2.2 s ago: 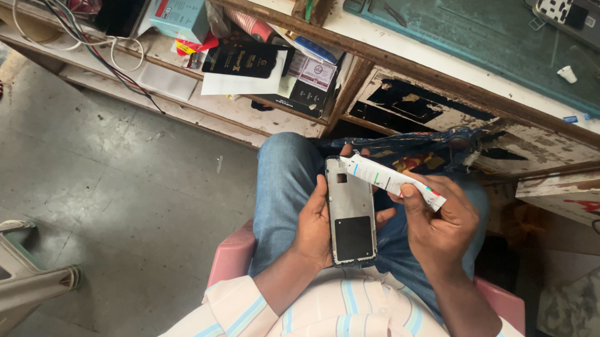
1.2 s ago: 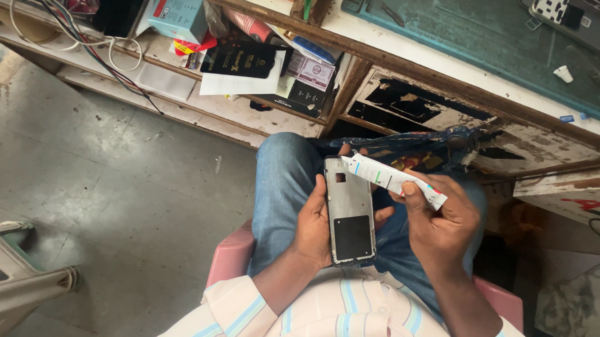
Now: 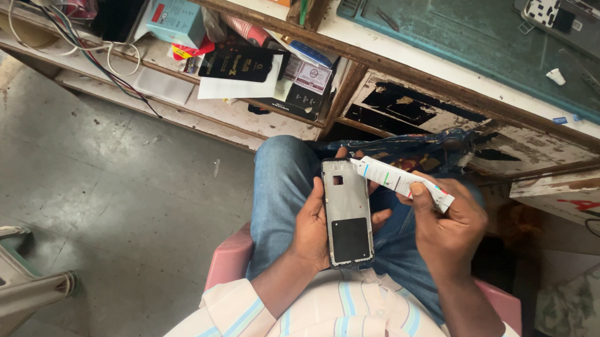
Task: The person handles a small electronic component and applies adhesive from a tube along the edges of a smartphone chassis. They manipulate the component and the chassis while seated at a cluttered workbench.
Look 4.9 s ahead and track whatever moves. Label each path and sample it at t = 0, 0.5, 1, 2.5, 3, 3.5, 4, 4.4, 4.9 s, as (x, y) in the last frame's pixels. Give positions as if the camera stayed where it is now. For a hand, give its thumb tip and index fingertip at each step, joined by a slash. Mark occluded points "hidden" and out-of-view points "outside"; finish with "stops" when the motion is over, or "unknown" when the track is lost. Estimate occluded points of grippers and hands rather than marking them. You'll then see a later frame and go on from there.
white adhesive tube: (402, 183) (407, 183) (411, 183) (429, 182) (433, 180) (433, 180) (495, 162) (467, 171) (453, 177)
left hand: (311, 177)/(339, 153) (311, 177)/(339, 154) (311, 177)/(339, 153) (304, 173)/(339, 147) (301, 170)/(348, 149) (290, 170)/(349, 148) (276, 172)/(351, 153) stops
right hand: (413, 184)/(413, 177) (419, 186)/(419, 178) (423, 186)/(423, 178) (445, 186)/(441, 178) (453, 185)/(447, 176) (453, 186)/(448, 176) (512, 181)/(495, 171) (482, 191)/(471, 175) (470, 194)/(458, 181)

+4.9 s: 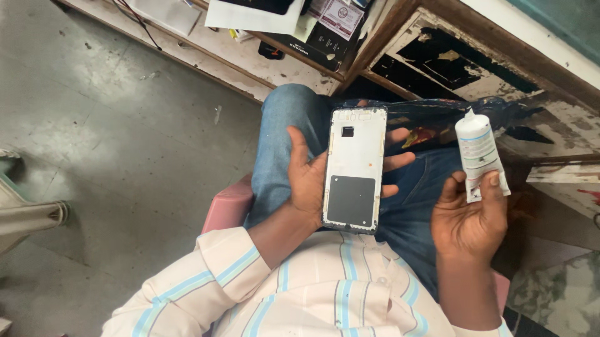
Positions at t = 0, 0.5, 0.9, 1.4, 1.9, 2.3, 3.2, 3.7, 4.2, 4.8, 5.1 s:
smartphone chassis: (354, 169) (353, 165) (354, 163) (345, 159) (339, 156) (339, 154) (334, 151) stops
white adhesive tube: (480, 155) (478, 156) (469, 159) (461, 160) (443, 166) (431, 180) (444, 179) (441, 179) (430, 177) (427, 186) (430, 189)
left hand: (286, 126)/(379, 119) (282, 126)/(376, 118) (283, 126)/(373, 122) (282, 128)/(363, 127) (295, 127)/(351, 119) (297, 125)/(353, 116) (289, 123)/(344, 112) stops
right hand: (496, 176)/(484, 161) (494, 176)/(486, 160) (487, 179)/(480, 161) (479, 179)/(470, 161) (463, 181)/(456, 166) (450, 190)/(446, 176) (466, 188)/(457, 175) (463, 189)/(452, 177) (453, 186)/(441, 170) (448, 190)/(440, 175) (449, 195)/(445, 180)

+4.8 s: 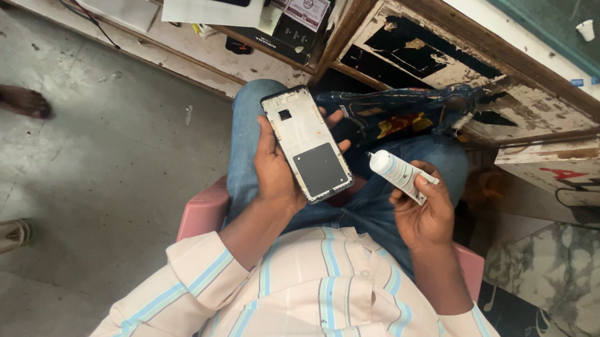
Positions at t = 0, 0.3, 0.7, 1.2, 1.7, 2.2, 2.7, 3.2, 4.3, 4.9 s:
smartphone chassis: (307, 144) (307, 144) (311, 147) (315, 147) (316, 151) (340, 185) (336, 181) (339, 182) (343, 187) (341, 188)
white adhesive tube: (403, 175) (406, 179) (407, 179) (406, 177) (407, 159) (382, 128) (373, 118) (372, 121) (380, 134) (379, 137)
small white tube cap: (586, 30) (586, 30) (586, 30) (586, 30) (586, 30) (586, 30) (586, 30) (550, 51) (415, 109) (406, 114)
left hand: (257, 117)/(315, 105) (256, 117)/(314, 105) (262, 118)/(318, 107) (269, 116)/(325, 112) (274, 114)/(327, 107) (317, 133)/(371, 152) (314, 128)/(373, 142) (320, 139)/(364, 155) (332, 146)/(368, 150) (332, 148)/(367, 159)
right hand: (423, 178)/(415, 164) (424, 183)/(420, 169) (425, 184)/(422, 170) (424, 183)/(421, 169) (419, 175)/(417, 162) (368, 175)/(376, 162) (578, 78)/(587, 72) (550, 59)/(574, 44) (419, 110)/(410, 104) (406, 117)/(396, 113)

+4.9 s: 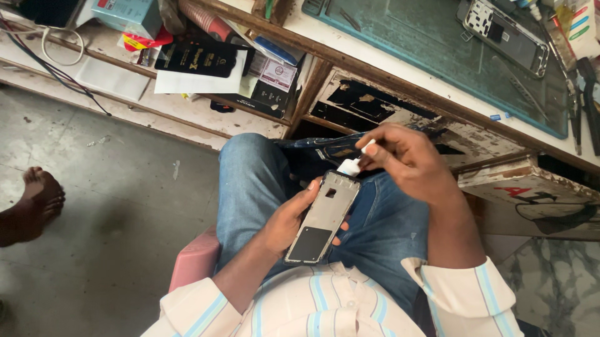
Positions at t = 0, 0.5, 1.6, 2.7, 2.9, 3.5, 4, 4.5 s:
smartphone chassis: (322, 217) (320, 216) (319, 215) (302, 201) (307, 203) (310, 223) (336, 177) (336, 192)
white adhesive tube: (349, 168) (347, 168) (360, 162) hidden hidden hidden hidden hidden
small white tube cap: (368, 146) (357, 160) hidden hidden hidden hidden hidden hidden
left hand: (310, 183)/(342, 189) (306, 182)/(342, 192) (298, 175)/(340, 187) (273, 162)/(321, 167) (265, 160)/(326, 170) (266, 163)/(335, 188) (251, 180)/(316, 148) (325, 227)/(332, 159)
right hand: (367, 150)/(359, 147) (355, 152)/(358, 152) (374, 148)/(378, 148) unknown

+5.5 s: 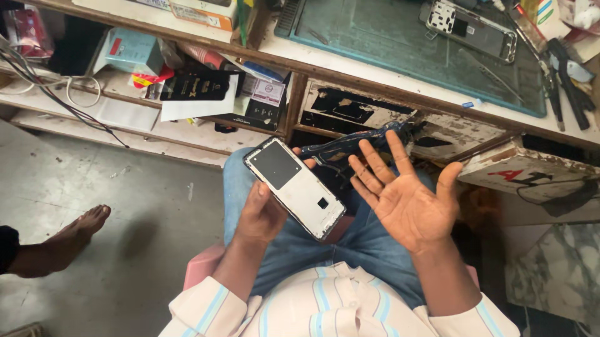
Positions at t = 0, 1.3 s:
left hand: (263, 186)/(287, 150) (245, 183)/(283, 153)
right hand: (461, 165)/(385, 131) (450, 240)/(467, 215)

